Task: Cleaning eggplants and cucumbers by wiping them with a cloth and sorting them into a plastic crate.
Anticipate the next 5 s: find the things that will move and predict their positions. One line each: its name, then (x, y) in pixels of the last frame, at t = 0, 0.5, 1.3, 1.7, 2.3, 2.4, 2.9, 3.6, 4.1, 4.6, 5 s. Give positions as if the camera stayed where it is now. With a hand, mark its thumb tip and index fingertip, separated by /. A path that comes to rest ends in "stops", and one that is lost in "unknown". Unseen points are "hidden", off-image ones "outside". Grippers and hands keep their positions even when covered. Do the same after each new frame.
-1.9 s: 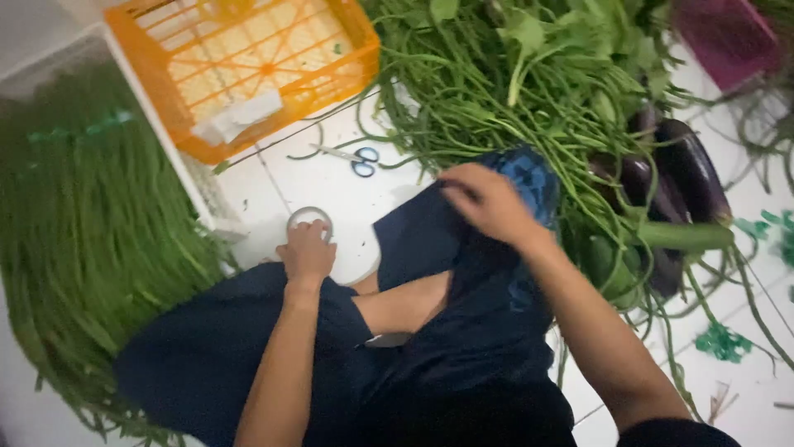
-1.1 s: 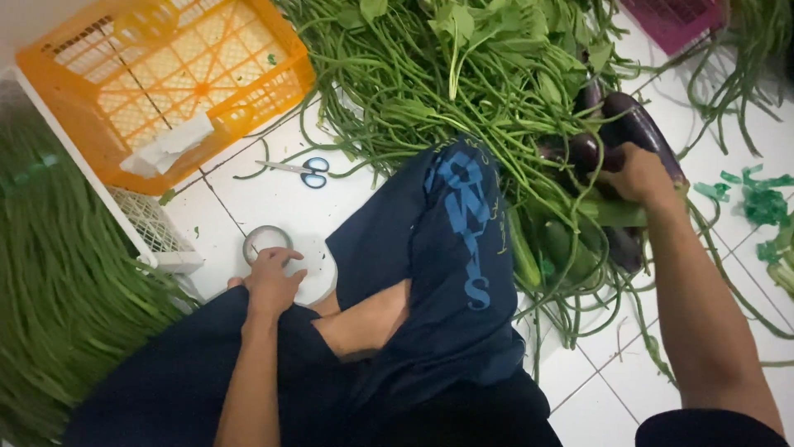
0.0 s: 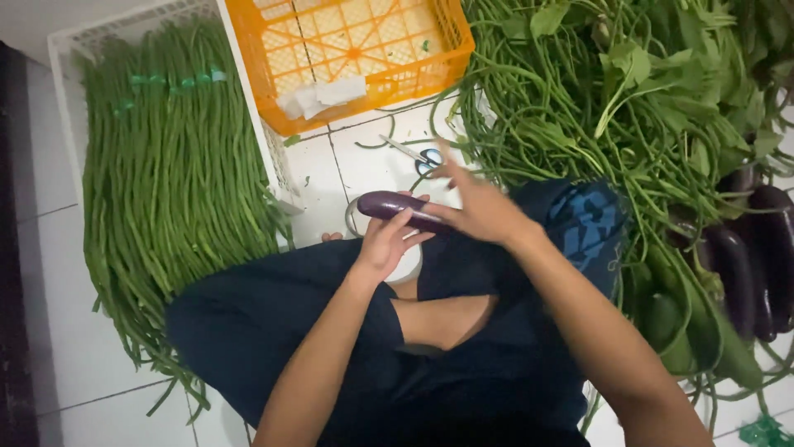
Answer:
slender purple eggplant: (412, 212) (370, 165) (340, 146) (335, 143) (339, 141) (341, 141) (337, 144) (342, 142) (347, 144) (357, 142) (351, 121)
handful of loose long beans: (465, 168) (454, 179) (494, 115) (426, 145) (589, 53) (571, 64) (483, 121) (524, 81) (553, 64) (536, 73) (555, 68)
left hand: (409, 211)/(408, 196) (340, 161)/(343, 164) (308, 157)/(322, 153) (301, 156)/(317, 146) (306, 156)/(327, 144) (307, 156)/(328, 144) (302, 156)/(317, 148) (308, 155)/(321, 145) (314, 156)/(333, 146) (327, 149)/(342, 153) (345, 145)/(350, 150)
right hand: (422, 211)/(432, 162) (479, 187)/(465, 153) (498, 123)/(522, 115) (428, 123)/(395, 103) (602, 77)/(610, 67) (574, 96)/(587, 61) (447, 120)/(423, 110) (535, 109)/(539, 117) (564, 98)/(575, 59) (526, 136)/(516, 103) (547, 126)/(534, 103)

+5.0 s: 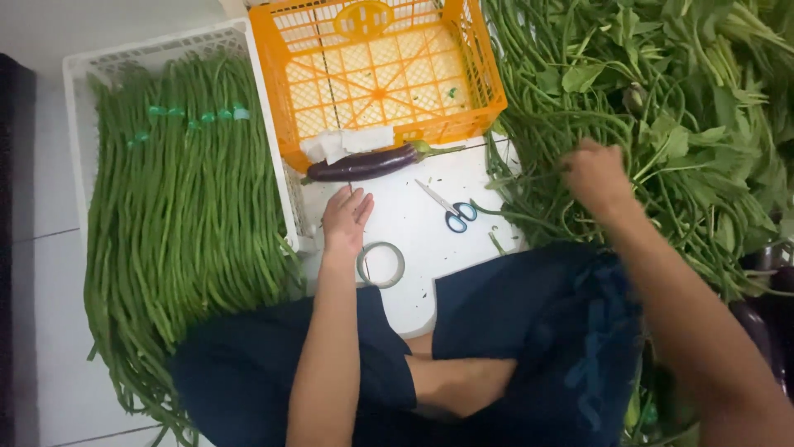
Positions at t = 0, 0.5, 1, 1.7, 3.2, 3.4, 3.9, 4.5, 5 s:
long green cucumber: hidden hidden (709, 387) (778, 383) (399, 196) (399, 196) (385, 186) (368, 196) (376, 192)
blue-handled scissors: (448, 207) (448, 207) (448, 207) (448, 207) (480, 206) (495, 215) stops
handful of loose long beans: (578, 130) (597, 181) (597, 181) hidden hidden hidden hidden hidden hidden
left hand: (359, 190)/(363, 193) (404, 262)/(400, 249) (401, 302)/(396, 285) (398, 302)/(398, 290) (402, 289)/(402, 271) (402, 290)/(400, 270) (402, 289)/(399, 270) (406, 290)/(402, 271) (401, 301)/(399, 277)
right hand: (567, 187)/(555, 162) (640, 216)/(622, 195) (734, 396)/(735, 389) (747, 392)/outside (469, 210)/(467, 200) (483, 213)/(494, 214) (436, 197)/(452, 187) (389, 173)/(374, 128) (736, 356)/(758, 345)

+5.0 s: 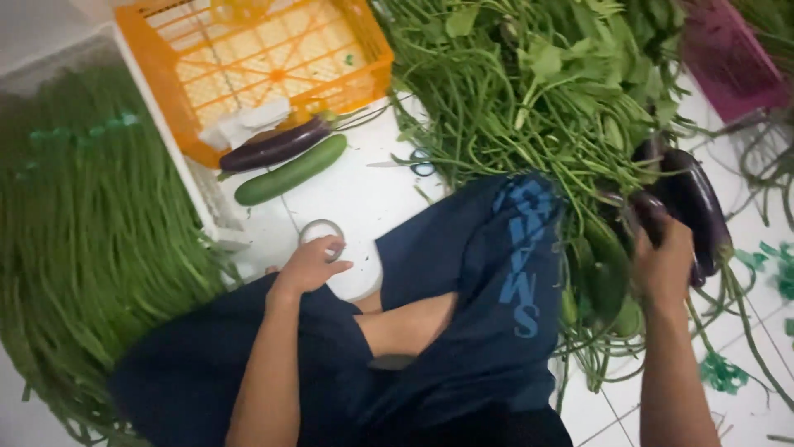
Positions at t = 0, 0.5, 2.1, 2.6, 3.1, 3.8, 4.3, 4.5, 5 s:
thick purple eggplant: (697, 201) (709, 197) hidden (496, 135) (318, 195) (309, 190) stops
left hand: (346, 268)/(340, 247) (345, 269)/(340, 251) (342, 257)/(338, 251) (338, 236)/(337, 233) (326, 231)/(320, 215) (329, 228)/(313, 188) (335, 232)/(334, 209) (339, 234)/(340, 216) (330, 236)/(323, 213)
right hand: (641, 234)/(655, 219) (695, 230)/(709, 228) unknown

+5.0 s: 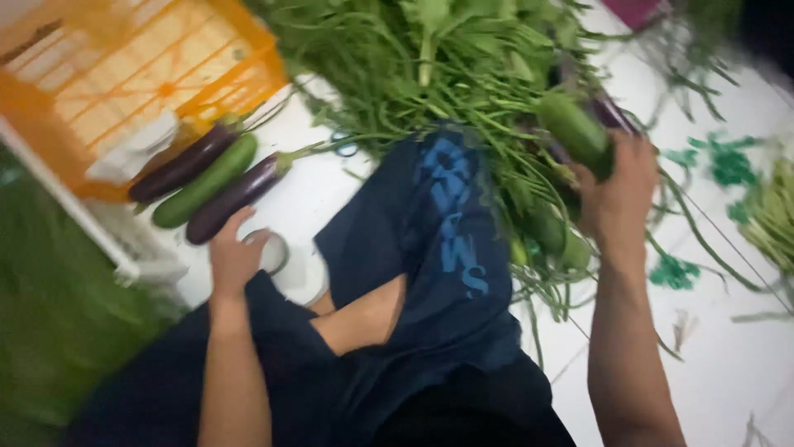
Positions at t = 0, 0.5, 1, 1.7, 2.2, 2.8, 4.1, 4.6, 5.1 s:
thick purple eggplant: (237, 199) (237, 199) (237, 199) (237, 199) (232, 190) (156, 201) (165, 200) (221, 193) (231, 213)
short green cucumber: (576, 133) (238, 213) (159, 224) (148, 234) (143, 241) hidden outside stops
white wiping cloth: (134, 149) (134, 149) (134, 149) (134, 149) (134, 149) (134, 149) (182, 109) (233, 143) (242, 146)
roll of clear tape: (266, 252) (263, 246) (287, 258) stops
left hand: (265, 234)/(253, 213) (255, 242)/(242, 229) (247, 223)/(239, 204) (265, 221)/(250, 202) (260, 219)/(243, 196) (172, 197)/(181, 193) (185, 206)/(174, 194) (251, 241)/(209, 202) (216, 256)/(202, 192)
right hand: (577, 172)/(606, 134) (312, 203)/(292, 180) (283, 200)/(267, 175) (212, 135)/(202, 125) (255, 186)/(235, 169) (191, 203)/(175, 180) (206, 94)/(188, 80) (212, 186)/(232, 131) (250, 168)/(234, 132)

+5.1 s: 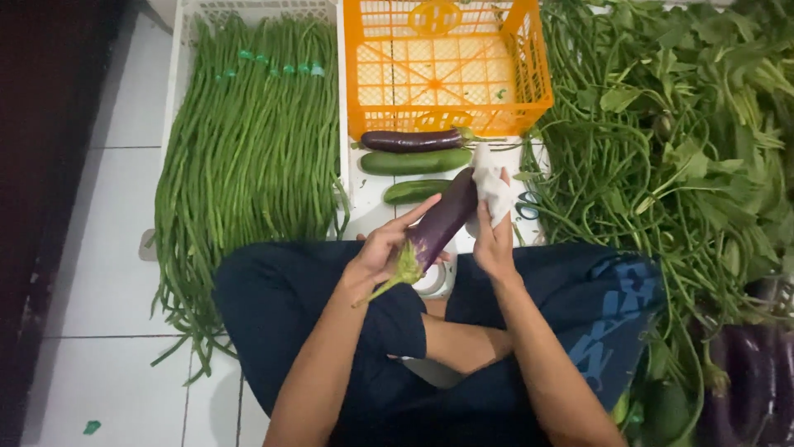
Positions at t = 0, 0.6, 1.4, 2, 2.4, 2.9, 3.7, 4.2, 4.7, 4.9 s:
thick purple eggplant: (443, 221) (452, 239) (387, 175) (429, 241) (399, 190) (414, 207) (397, 210) (405, 206) (428, 228) (436, 235)
white wiping cloth: (493, 186) (480, 202) (412, 194) (439, 160) (413, 247) (427, 212) (423, 266) (432, 200) (452, 214) (460, 165)
left hand: (413, 242)/(436, 193) (439, 251)/(445, 206) (384, 197)/(401, 191) (400, 196)/(409, 193) (375, 199)/(394, 187) (405, 211)/(407, 199) (379, 196)/(385, 188) (402, 206)/(405, 198) (434, 226)/(429, 213) (435, 227)/(438, 215)
right hand: (483, 202)/(494, 173) (477, 234)/(487, 202) (412, 239)/(387, 208) (404, 207)/(410, 161) (397, 284)/(399, 244) (417, 247)/(417, 208) (416, 279)/(418, 239) (421, 225)/(427, 187) (443, 228)/(448, 212) (445, 196)/(451, 157)

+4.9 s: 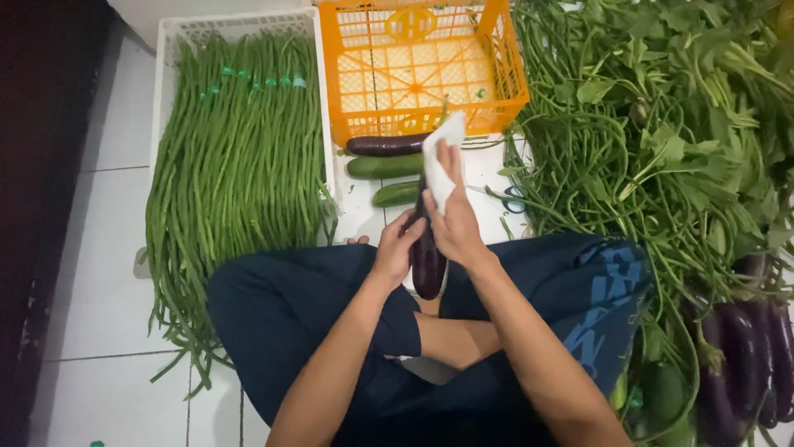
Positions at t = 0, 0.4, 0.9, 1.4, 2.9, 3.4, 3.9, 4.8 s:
thick purple eggplant: (427, 230) (392, 199) (422, 228) (418, 216) (396, 203) (401, 201) (416, 208) (410, 209)
white wiping cloth: (443, 158) (430, 256) (410, 163) (431, 205) (437, 200) (472, 281) (483, 189) (440, 211)
left hand: (425, 221)/(426, 209) (380, 201)/(387, 190) (410, 215)/(414, 202) (416, 219)/(418, 205) (397, 206)/(388, 180) (413, 209)/(389, 178) (421, 209)/(408, 183) (398, 207)/(396, 187)
right hand: (431, 189)/(433, 150) (420, 266)/(418, 228) (398, 203)/(390, 166) (417, 228)/(425, 188) (460, 195)/(437, 193) (491, 246)/(491, 258) (499, 158)/(491, 178) (432, 197)/(440, 206)

